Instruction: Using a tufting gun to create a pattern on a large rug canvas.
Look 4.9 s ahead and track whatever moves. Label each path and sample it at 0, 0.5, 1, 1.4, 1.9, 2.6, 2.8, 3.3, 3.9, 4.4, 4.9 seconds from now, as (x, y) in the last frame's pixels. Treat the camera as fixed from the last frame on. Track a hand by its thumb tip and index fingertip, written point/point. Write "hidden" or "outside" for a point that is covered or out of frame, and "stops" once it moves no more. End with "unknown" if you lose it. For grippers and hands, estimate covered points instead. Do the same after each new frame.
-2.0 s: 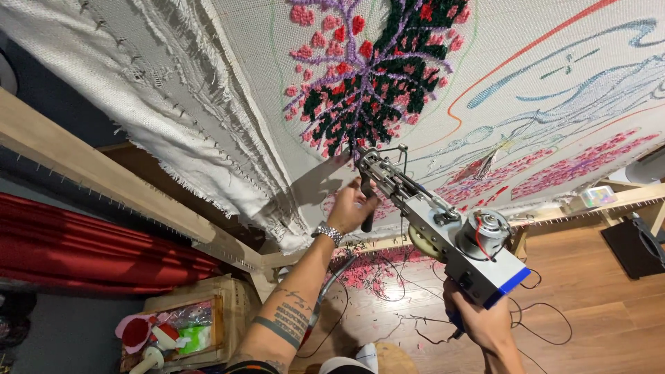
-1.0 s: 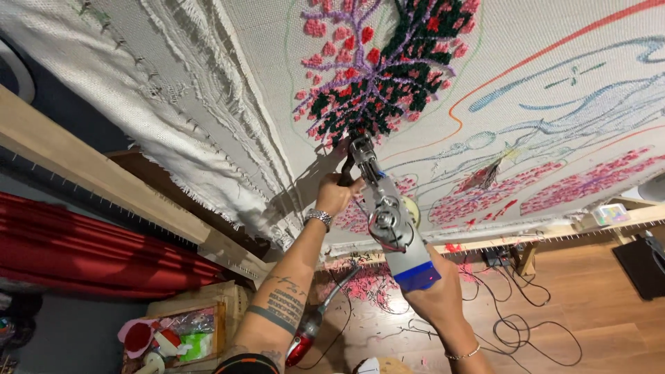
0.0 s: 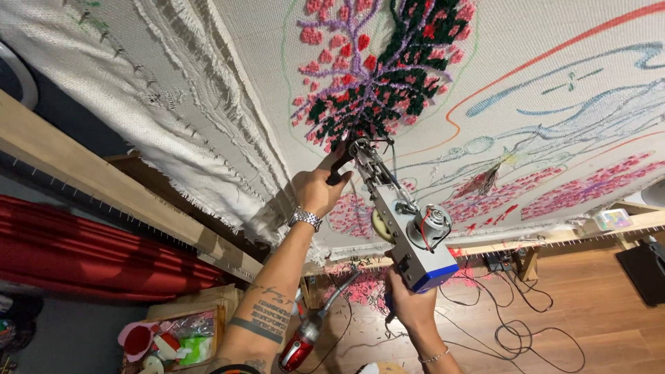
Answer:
silver and blue tufting gun: (404, 221) (411, 233) (456, 250) (489, 252) (517, 267) (503, 268) (501, 269) (495, 269) (473, 262) (449, 251) (441, 248)
left hand: (351, 174)/(335, 190) (355, 184)/(346, 194) (407, 218)/(408, 220) (403, 218)/(400, 201) (366, 147)/(362, 144) (369, 150)/(364, 147) (362, 153)/(360, 150) (370, 167)/(363, 159) (347, 178)/(351, 188) (402, 228)/(391, 227) (397, 221)/(400, 217)
right hand: (392, 271)/(396, 266) (401, 286)/(408, 277) (454, 305)/(461, 299) (483, 314)/(487, 305) (505, 328)/(511, 318) (496, 334)/(501, 321) (495, 335)/(501, 320) (492, 334)/(498, 322) (474, 326)/(478, 312) (453, 313)/(455, 305) (446, 310)/(448, 303)

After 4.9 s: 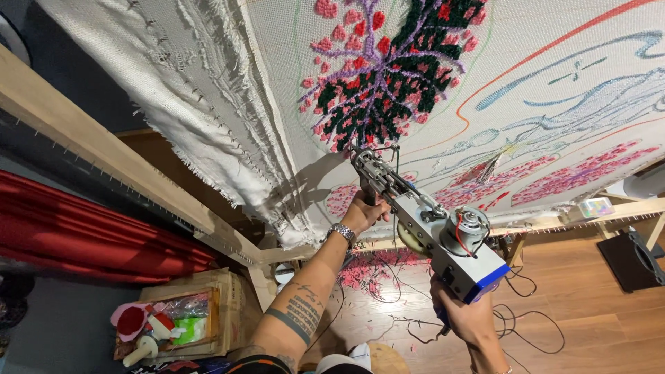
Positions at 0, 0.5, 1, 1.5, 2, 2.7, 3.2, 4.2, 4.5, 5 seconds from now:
silver and blue tufting gun: (432, 229) (425, 222) (396, 208) (400, 215) (400, 219) (444, 227) (437, 223) (397, 204) (401, 205) (409, 213)
left hand: (389, 204)/(392, 200) (382, 196)/(378, 196) (367, 174)/(367, 178) (362, 180)/(361, 182) (357, 176)/(365, 178) (389, 194)/(384, 192) (391, 202)/(385, 206) (355, 187)/(351, 181) (340, 178)/(340, 176) (363, 175)/(360, 178)
right hand: (436, 288)/(438, 281) (427, 278)/(429, 272) (392, 257)/(402, 240) (390, 268)/(396, 259) (396, 274)/(401, 258) (440, 286)/(442, 280) (437, 286)/(438, 275) (390, 253)/(398, 236) (394, 257)/(401, 240) (401, 266)/(407, 259)

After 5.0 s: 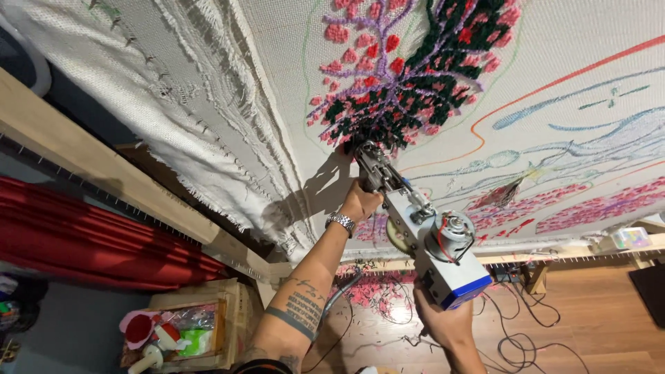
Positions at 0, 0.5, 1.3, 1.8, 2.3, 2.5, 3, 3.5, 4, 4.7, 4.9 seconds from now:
silver and blue tufting gun: (428, 231) (472, 243) (484, 249) (468, 244) (464, 245) (464, 245) (455, 242) (433, 229) (409, 221) (410, 226) (413, 228)
left hand: (382, 188)/(378, 191) (413, 210)/(408, 208) (366, 152)/(359, 141) (360, 169)/(358, 163) (366, 158)/(361, 150) (364, 158)/(361, 155) (371, 190)/(368, 186) (377, 194)/(382, 198) (359, 182)/(362, 182) (368, 187)/(372, 192) (363, 182)/(367, 189)
right hand: (417, 287)/(424, 279) (473, 307)/(472, 295) (485, 316)/(485, 300) (470, 311)/(470, 297) (466, 313)/(467, 299) (466, 313)/(467, 299) (455, 308)/(457, 295) (433, 288)/(438, 279) (404, 274)/(412, 259) (407, 284)/(415, 268) (409, 285)/(416, 269)

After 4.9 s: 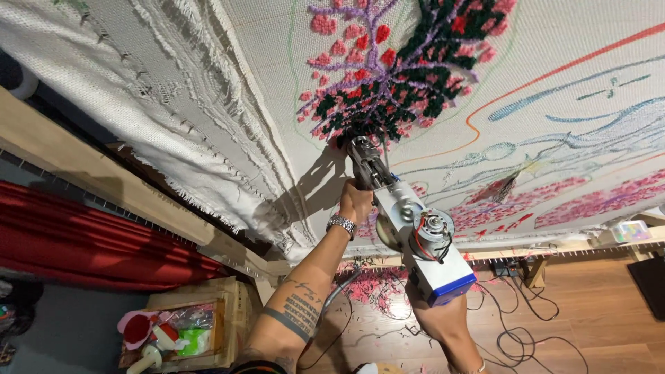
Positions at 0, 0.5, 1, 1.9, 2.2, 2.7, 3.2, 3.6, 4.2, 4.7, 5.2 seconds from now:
silver and blue tufting gun: (412, 225) (430, 224) (469, 234) (442, 233) (417, 220) (410, 222) (422, 224) (460, 233) (490, 242) (480, 244) (472, 245)
left hand: (361, 179)/(366, 186) (379, 200)/(376, 200) (404, 198)/(397, 197) (396, 212)/(393, 211) (375, 207)/(374, 205) (354, 175)/(362, 176) (374, 185)/(367, 178) (401, 199)/(395, 200) (377, 172)/(362, 161) (354, 144)/(352, 141) (355, 145)/(352, 141)
right hand: (408, 285)/(415, 269) (426, 284)/(432, 271) (465, 301)/(466, 291) (448, 297)/(448, 287) (415, 279)/(425, 265) (403, 281)/(412, 269) (412, 284)/(423, 268) (463, 296)/(463, 282) (490, 309)/(488, 291) (485, 314)/(483, 295) (477, 313)/(475, 297)

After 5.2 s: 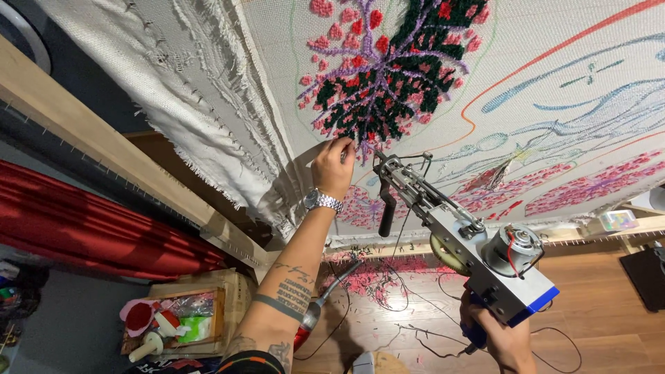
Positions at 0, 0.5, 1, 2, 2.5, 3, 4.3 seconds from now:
silver and blue tufting gun: (468, 241) (460, 238) (449, 233) (395, 218) (402, 215) (401, 217) (438, 232)
left hand: (352, 144)/(349, 140) (352, 165)/(347, 175) (400, 213)/(393, 205) (367, 186)/(363, 181) (365, 183)/(359, 179) (366, 180)/(360, 179) (390, 198)/(386, 204)
right hand: (473, 308)/(472, 293) (465, 304)/(465, 290) (456, 299)/(455, 286) (395, 268)/(402, 246) (393, 266)/(401, 249) (392, 271)/(402, 257) (438, 296)/(442, 283)

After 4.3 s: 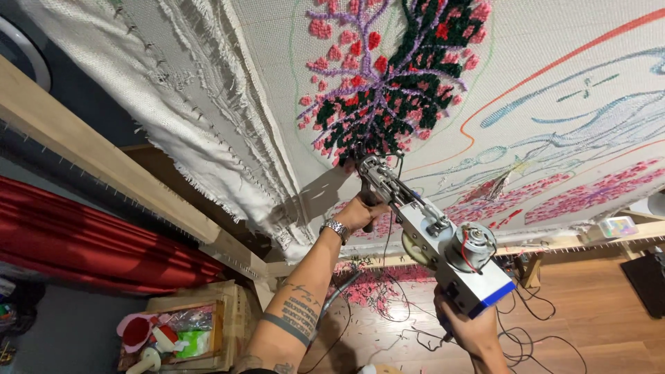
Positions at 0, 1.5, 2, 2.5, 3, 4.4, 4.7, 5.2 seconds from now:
silver and blue tufting gun: (439, 239) (424, 234) (400, 231) (412, 225) (420, 231) (456, 251) (454, 248) (422, 230)
left hand: (391, 206)/(386, 212) (388, 207)/(379, 206) (374, 193)/(364, 190) (373, 193)/(365, 186) (376, 193)/(371, 186) (402, 220)/(399, 219) (402, 220)/(400, 220) (383, 200)/(376, 200)
right hand: (440, 303)/(443, 290) (430, 292)/(433, 281) (404, 281)/(409, 266) (402, 278)/(409, 262) (410, 288)/(417, 272) (461, 315)/(458, 301) (458, 312)/(454, 295) (419, 286)/(426, 272)

